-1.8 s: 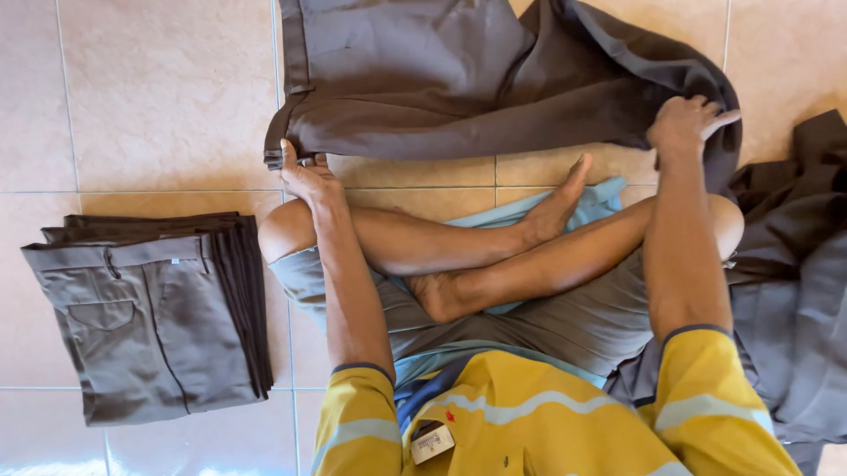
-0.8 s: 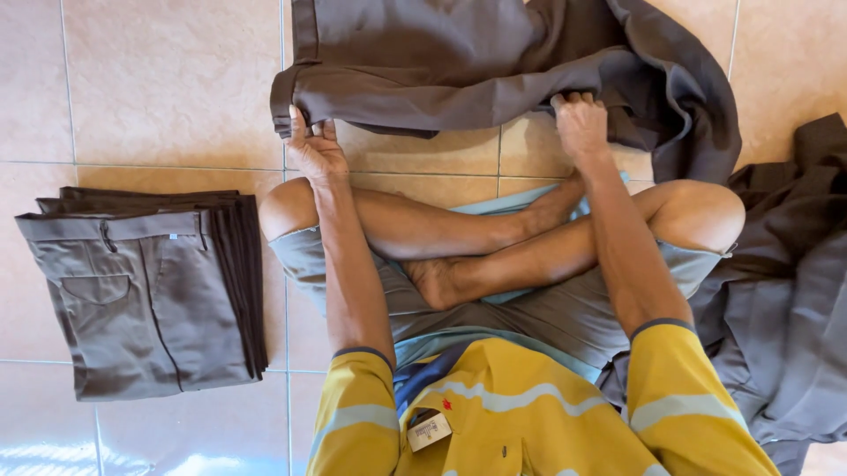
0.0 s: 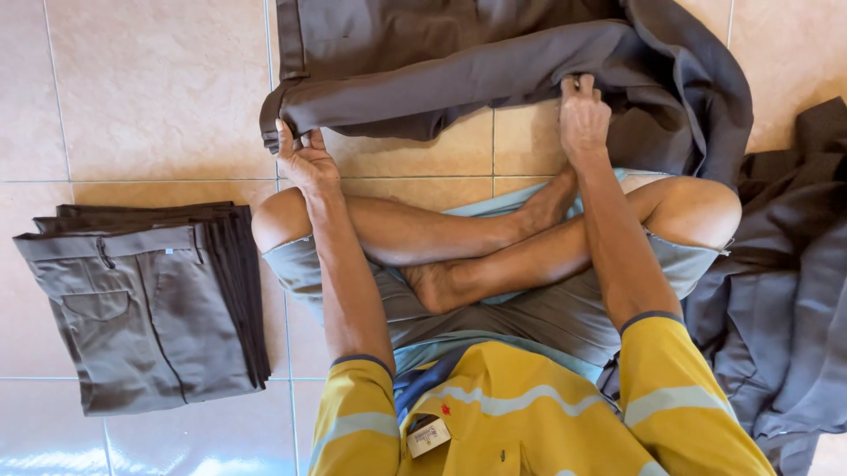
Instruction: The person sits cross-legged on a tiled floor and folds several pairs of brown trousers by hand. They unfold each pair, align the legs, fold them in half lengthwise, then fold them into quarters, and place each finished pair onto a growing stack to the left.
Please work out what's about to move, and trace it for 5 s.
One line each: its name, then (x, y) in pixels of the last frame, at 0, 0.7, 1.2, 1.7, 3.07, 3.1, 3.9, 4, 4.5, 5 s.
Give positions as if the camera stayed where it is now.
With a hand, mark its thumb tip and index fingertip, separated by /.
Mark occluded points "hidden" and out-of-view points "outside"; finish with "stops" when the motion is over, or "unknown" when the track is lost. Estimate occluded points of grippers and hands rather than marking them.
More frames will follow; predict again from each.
brown trousers: (500, 63) (501, 75) (503, 91) (510, 91) (501, 90) (502, 90) (484, 65) (483, 59) (507, 68) (511, 72)
left hand: (282, 122)/(279, 118) (283, 124)/(286, 125) (283, 123)/(280, 120) (283, 123)/(285, 126) (273, 124)/(279, 132) (273, 124)/(279, 132) (275, 129)/(273, 135) (276, 131)/(276, 138) (279, 132)/(275, 142) (532, 126)/(521, 83)
right hand: (562, 102)/(566, 82) (650, 124)/(628, 120) (565, 110)/(559, 96) (606, 124)/(616, 108) (557, 157)/(558, 145) (555, 150)/(555, 140) (601, 95)/(589, 88) (613, 94)/(601, 96) (592, 99)/(582, 98) (561, 102)/(556, 112)

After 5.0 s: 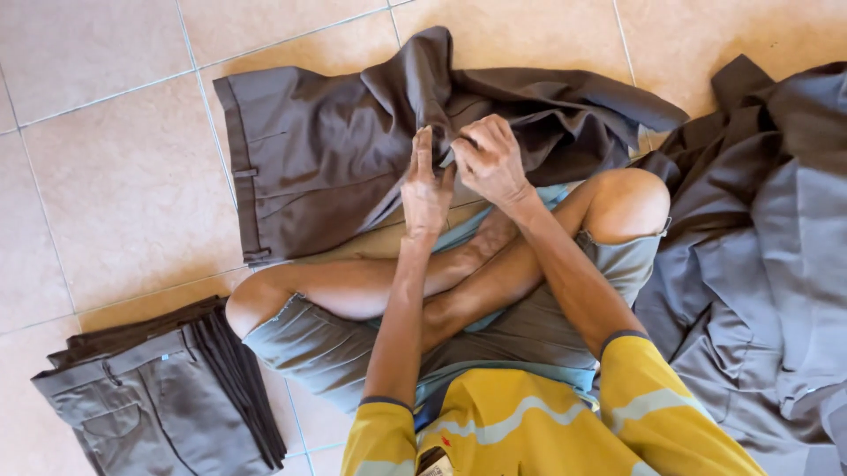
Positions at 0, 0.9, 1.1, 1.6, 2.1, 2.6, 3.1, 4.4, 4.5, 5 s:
brown trousers: (410, 126) (367, 137) (366, 137) (356, 138) (374, 144) (299, 98) (372, 136) (359, 133) stops
left hand: (450, 163)/(424, 131) (279, 213)/(275, 194) (279, 213)/(273, 193) (277, 216)/(264, 190) (272, 222)/(259, 195) (169, 139)/(140, 103) (267, 250)/(264, 234) (383, 208)/(383, 197) stops
right hand: (459, 139)/(458, 149) (474, 130)/(478, 125) (438, 142)/(432, 123) (469, 111)/(462, 103) (509, 163)/(502, 143) outside (524, 166)/(519, 136) (538, 103)/(536, 118) (530, 113)/(533, 127) (528, 118)/(535, 119)

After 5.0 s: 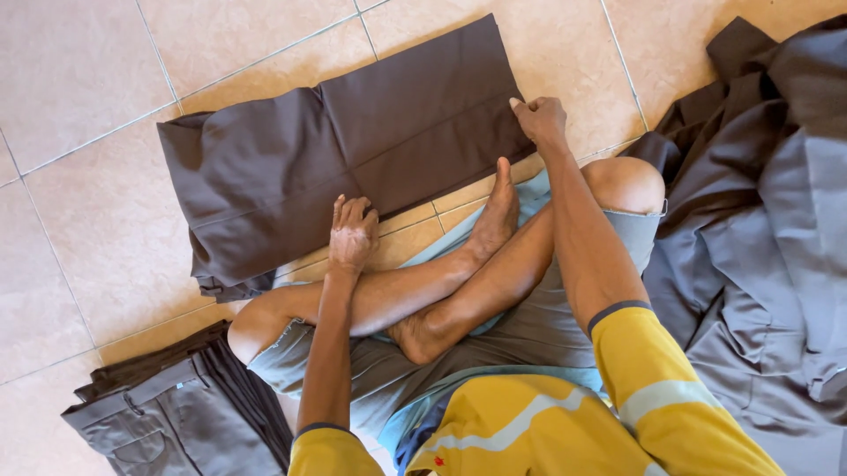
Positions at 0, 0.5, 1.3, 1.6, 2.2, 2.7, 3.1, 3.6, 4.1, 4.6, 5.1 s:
brown trousers: (344, 148) (353, 151) (340, 157) (337, 156) (340, 151) (341, 154) (341, 152) (329, 162) (336, 158) (367, 152) (330, 164)
left hand: (375, 218)/(376, 213) (381, 218)/(368, 205) (378, 220)/(355, 193) (377, 215)/(351, 188) (383, 210)/(372, 205) (367, 213)/(373, 211) (369, 214)/(376, 210) (383, 223)/(386, 194) (388, 221)/(387, 200) (379, 219)/(370, 195) (381, 220)/(371, 193)
right hand: (517, 113)/(524, 113) (523, 104)/(533, 105) (467, 120)/(499, 108) (489, 131)/(499, 112) (495, 101)/(504, 87) (502, 109)/(511, 118) (516, 101)/(527, 97) (467, 106)/(466, 100) (491, 114)/(499, 105) (514, 107)/(519, 93) (465, 105)/(478, 94)

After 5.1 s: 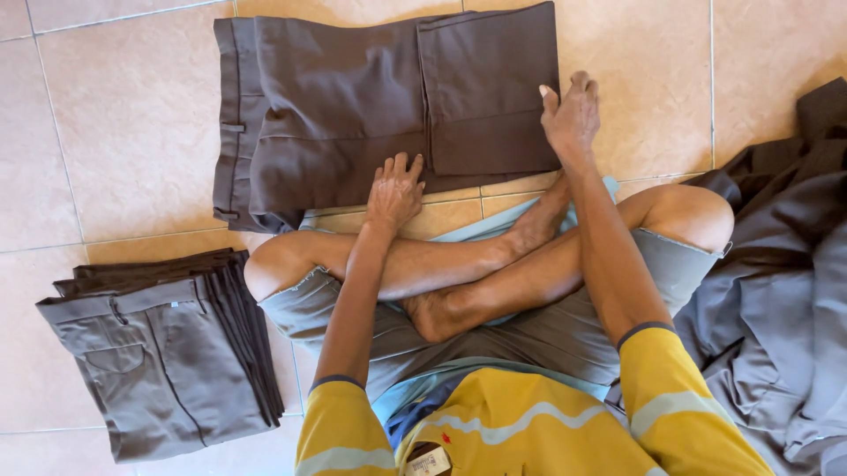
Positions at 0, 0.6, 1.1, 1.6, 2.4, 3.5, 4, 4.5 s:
brown trousers: (386, 114) (438, 110) (421, 108) (407, 114) (406, 106) (481, 120) (395, 120) (440, 101)
left hand: (421, 186)/(420, 155) (421, 186)/(421, 160) (425, 188)/(422, 161) (428, 182)/(415, 182) (391, 142)/(370, 131) (489, 177)/(488, 168) (444, 186)/(460, 177) (483, 209)/(487, 203)
right hand: (545, 90)/(561, 82) (529, 98)/(565, 85) (504, 105)/(496, 94) (578, 93)/(595, 94) (596, 93)/(605, 101) (670, 59)/(684, 90) (469, 113)/(477, 110) (520, 129)/(547, 115)

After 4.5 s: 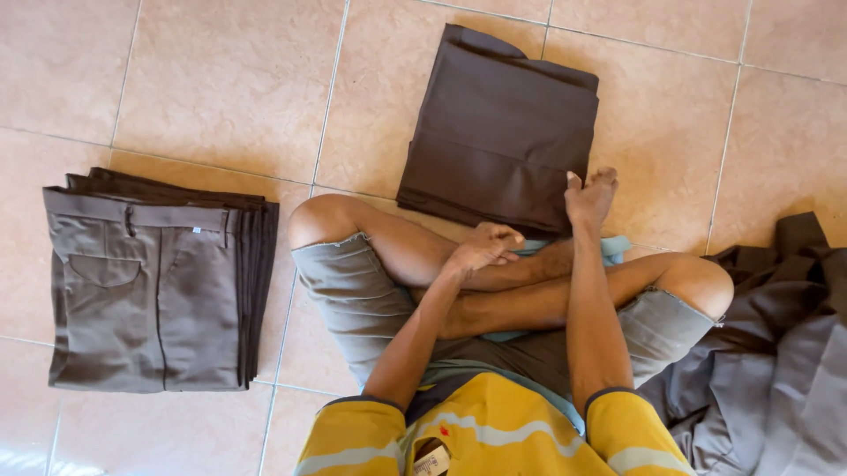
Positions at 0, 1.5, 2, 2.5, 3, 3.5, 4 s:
brown trousers: (503, 132) (488, 70) (486, 131) (514, 122) (522, 118) (535, 121) (529, 121)
left hand: (520, 233)/(521, 231) (523, 123)/(535, 109) (476, 198)/(475, 185) (434, 187)/(421, 178) (458, 202)/(453, 200) (465, 204)/(467, 202) (453, 173)/(450, 168)
right hand: (567, 176)/(593, 171) (575, 174)/(542, 176) (528, 188)/(540, 186) (554, 186)/(590, 151) (546, 181)/(570, 154) (543, 225)/(542, 190) (544, 232)/(539, 189)

